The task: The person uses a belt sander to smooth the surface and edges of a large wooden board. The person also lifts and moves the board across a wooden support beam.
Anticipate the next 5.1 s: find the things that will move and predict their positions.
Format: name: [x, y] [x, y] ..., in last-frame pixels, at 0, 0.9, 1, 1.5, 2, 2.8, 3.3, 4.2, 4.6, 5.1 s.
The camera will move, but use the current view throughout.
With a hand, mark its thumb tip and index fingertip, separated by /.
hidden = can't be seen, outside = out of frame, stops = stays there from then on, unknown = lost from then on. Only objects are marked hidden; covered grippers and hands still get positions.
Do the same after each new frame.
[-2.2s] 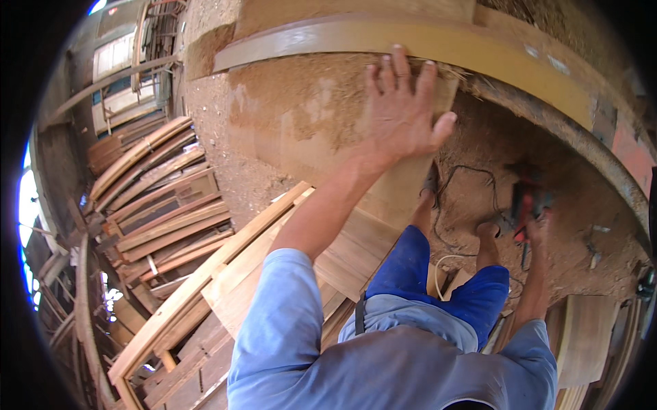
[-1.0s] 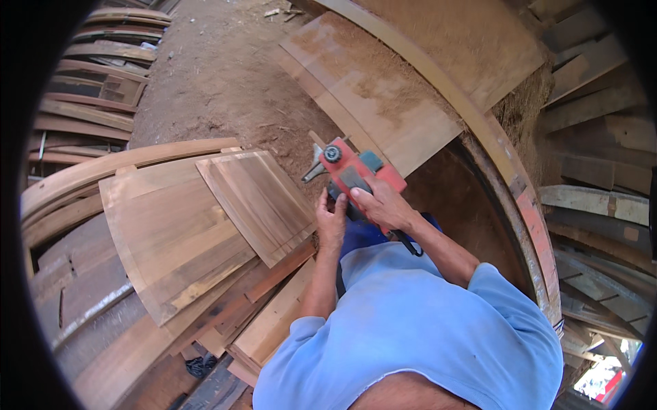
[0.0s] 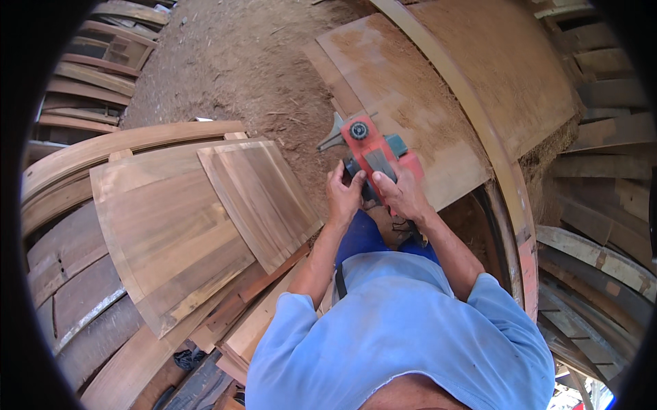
red electric planer/sander: [377, 156] [365, 139] [383, 170] [406, 217] [364, 134] [337, 91] [414, 232] [356, 122] [333, 82] [307, 48]
left hand: [364, 171]/[353, 161] [335, 143]/[347, 140] [358, 177]/[362, 171] [394, 229]/[376, 213] [354, 148]/[332, 142] [317, 98]/[320, 100] [398, 246]/[379, 229] [340, 136]/[332, 132] [315, 96]/[315, 98] [286, 55]/[296, 61]
right hand: [374, 175]/[380, 178] [358, 144]/[367, 150] [382, 183]/[385, 185] [409, 242]/[410, 237] [359, 146]/[367, 155] [325, 92]/[340, 102] [415, 257]/[416, 247] [348, 133]/[359, 143] [321, 87]/[337, 100] [292, 44]/[308, 55]

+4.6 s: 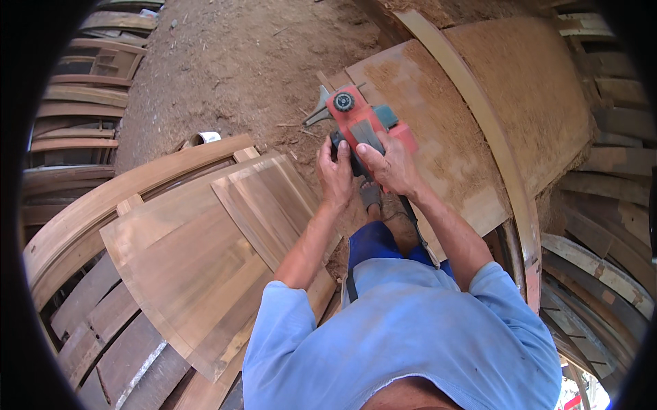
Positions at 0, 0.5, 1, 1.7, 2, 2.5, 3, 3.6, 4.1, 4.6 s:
red electric planer/sander: [364, 127] [330, 82] [353, 198] [406, 255] [386, 245] [417, 241] [430, 247] [387, 167] [332, 91] [364, 215]
left hand: [344, 142]/[341, 137] [305, 88]/[316, 92] [324, 209]/[326, 200] [397, 175]/[386, 165] [356, 222]/[339, 218] [404, 244]/[381, 227] [415, 255]/[396, 238] [372, 180]/[358, 166] [305, 101]/[310, 98] [325, 222]/[329, 218]
right hand: [358, 147]/[371, 152] [319, 87]/[335, 93] [342, 223]/[352, 217] [387, 266]/[394, 263] [382, 249]/[385, 248] [416, 261]/[416, 258] [428, 273]/[429, 263] [383, 189]/[392, 189] [315, 103]/[331, 108] [347, 234]/[357, 234]

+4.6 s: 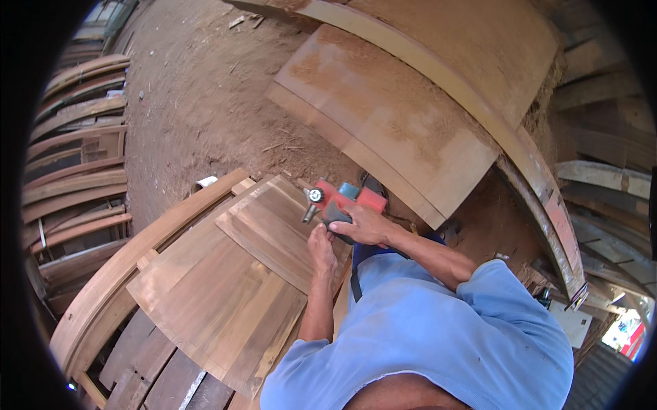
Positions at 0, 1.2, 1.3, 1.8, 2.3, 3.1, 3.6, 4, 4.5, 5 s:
red electric planer/sander: [342, 203] [481, 230] [474, 234] [486, 227] stops
left hand: [318, 222]/[323, 218] [303, 136]/[299, 135] [297, 134]/[293, 133] [318, 129]/[315, 125] [364, 131]/[367, 134] [451, 235]/[435, 234] [463, 232]/[450, 240] [463, 227]/[450, 235] [462, 232]/[450, 247] [464, 234]/[452, 251]
right hand: [332, 226]/[347, 223] [476, 222]/[480, 222] [470, 222]/[474, 219] [466, 231]/[464, 233] [439, 236]/[434, 235] [442, 234]/[435, 237] [447, 234]/[439, 242] [452, 229]/[443, 239] [449, 233]/[440, 244] [450, 239]/[442, 248]

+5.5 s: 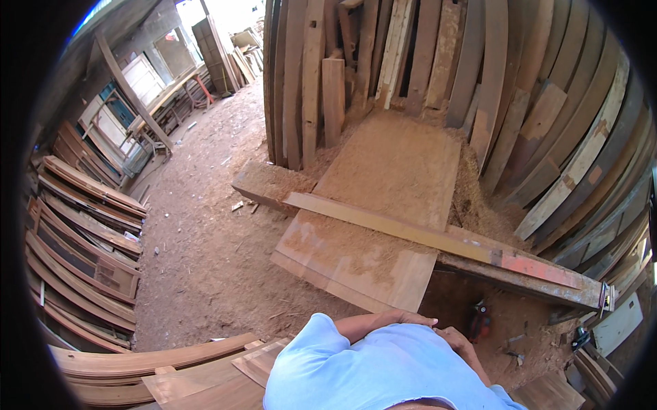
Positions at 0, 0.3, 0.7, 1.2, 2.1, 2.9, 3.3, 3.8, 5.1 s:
large wooden board: [382, 206] [382, 206] [382, 206] [382, 206] [382, 212] [384, 209] [389, 211] [387, 217] [395, 216]
left hand: [435, 321]/[433, 338] [433, 321]/[431, 339] [436, 323]/[432, 341] [435, 325]/[431, 342] [305, 250]/[288, 243] [290, 254]/[280, 247] [299, 252]/[288, 245] [312, 264]/[294, 262] [324, 255]/[309, 260]
right hand: [431, 329]/[432, 342] [429, 330]/[429, 344] [429, 330]/[428, 345] [430, 332]/[430, 348] [432, 314]/[431, 323] [409, 308]/[412, 316] [415, 309]/[417, 315] [433, 311]/[431, 314] [451, 303]/[447, 308]

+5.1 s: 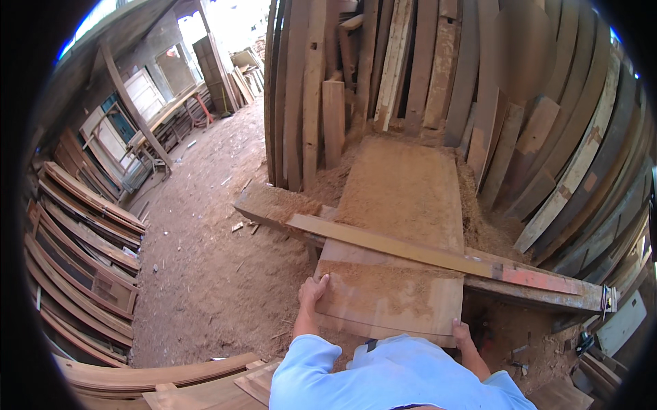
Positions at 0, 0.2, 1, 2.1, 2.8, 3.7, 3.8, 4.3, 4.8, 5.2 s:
large wooden board: [396, 236] [398, 237] [403, 242] [404, 242] [403, 240] [403, 256] [405, 261] [406, 265] [419, 275] [421, 275]
left hand: [328, 276]/[312, 281] [327, 275]/[312, 281] [338, 293]/[326, 300] [338, 280]/[329, 288] [340, 279]/[329, 284] [350, 315]/[343, 322] [347, 322]/[342, 328] [330, 271]/[327, 277] [329, 288]/[327, 293] [334, 290]/[329, 300]
right hand: [454, 318]/[450, 323] [453, 318]/[450, 324] [469, 318]/[466, 328] [471, 319]/[472, 329] [472, 322]/[476, 329] [499, 317]/[497, 325] [500, 315]/[498, 324] [463, 342]/[455, 342] [475, 329]/[470, 329] [480, 326]/[480, 329]

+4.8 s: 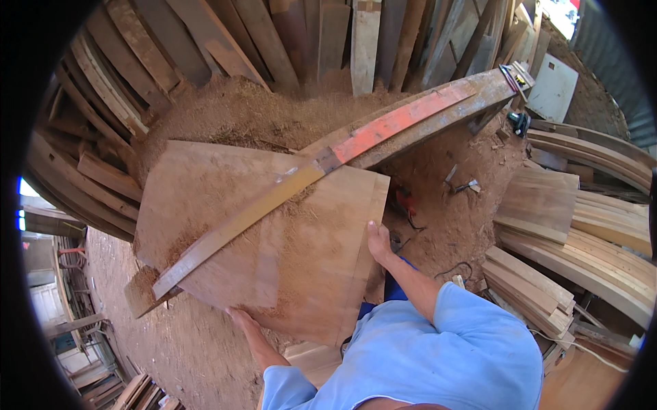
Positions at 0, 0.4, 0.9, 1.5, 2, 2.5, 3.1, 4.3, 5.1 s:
large wooden board: [262, 234] [261, 234] [263, 235] [261, 238] [271, 221] [271, 222] [291, 214] [283, 227] [260, 237]
long yellow and red wooden bar: [301, 178] [301, 178] [300, 182] [307, 194] [304, 183] stops
left hand: [225, 306]/[233, 305] [227, 306]/[238, 309] [237, 313]/[244, 309] [231, 314]/[238, 312] [247, 302]/[255, 299] [214, 285]/[224, 287] [249, 286]/[258, 289] [263, 300]/[267, 293] [223, 314]/[231, 307]
right hand: [370, 222]/[367, 222] [371, 216]/[376, 214] [354, 136]/[361, 125] [363, 136]/[376, 140] [390, 177]/[397, 167] [375, 252]/[374, 254] [418, 229]/[415, 235] [445, 193]/[446, 200] [422, 185]/[433, 192]

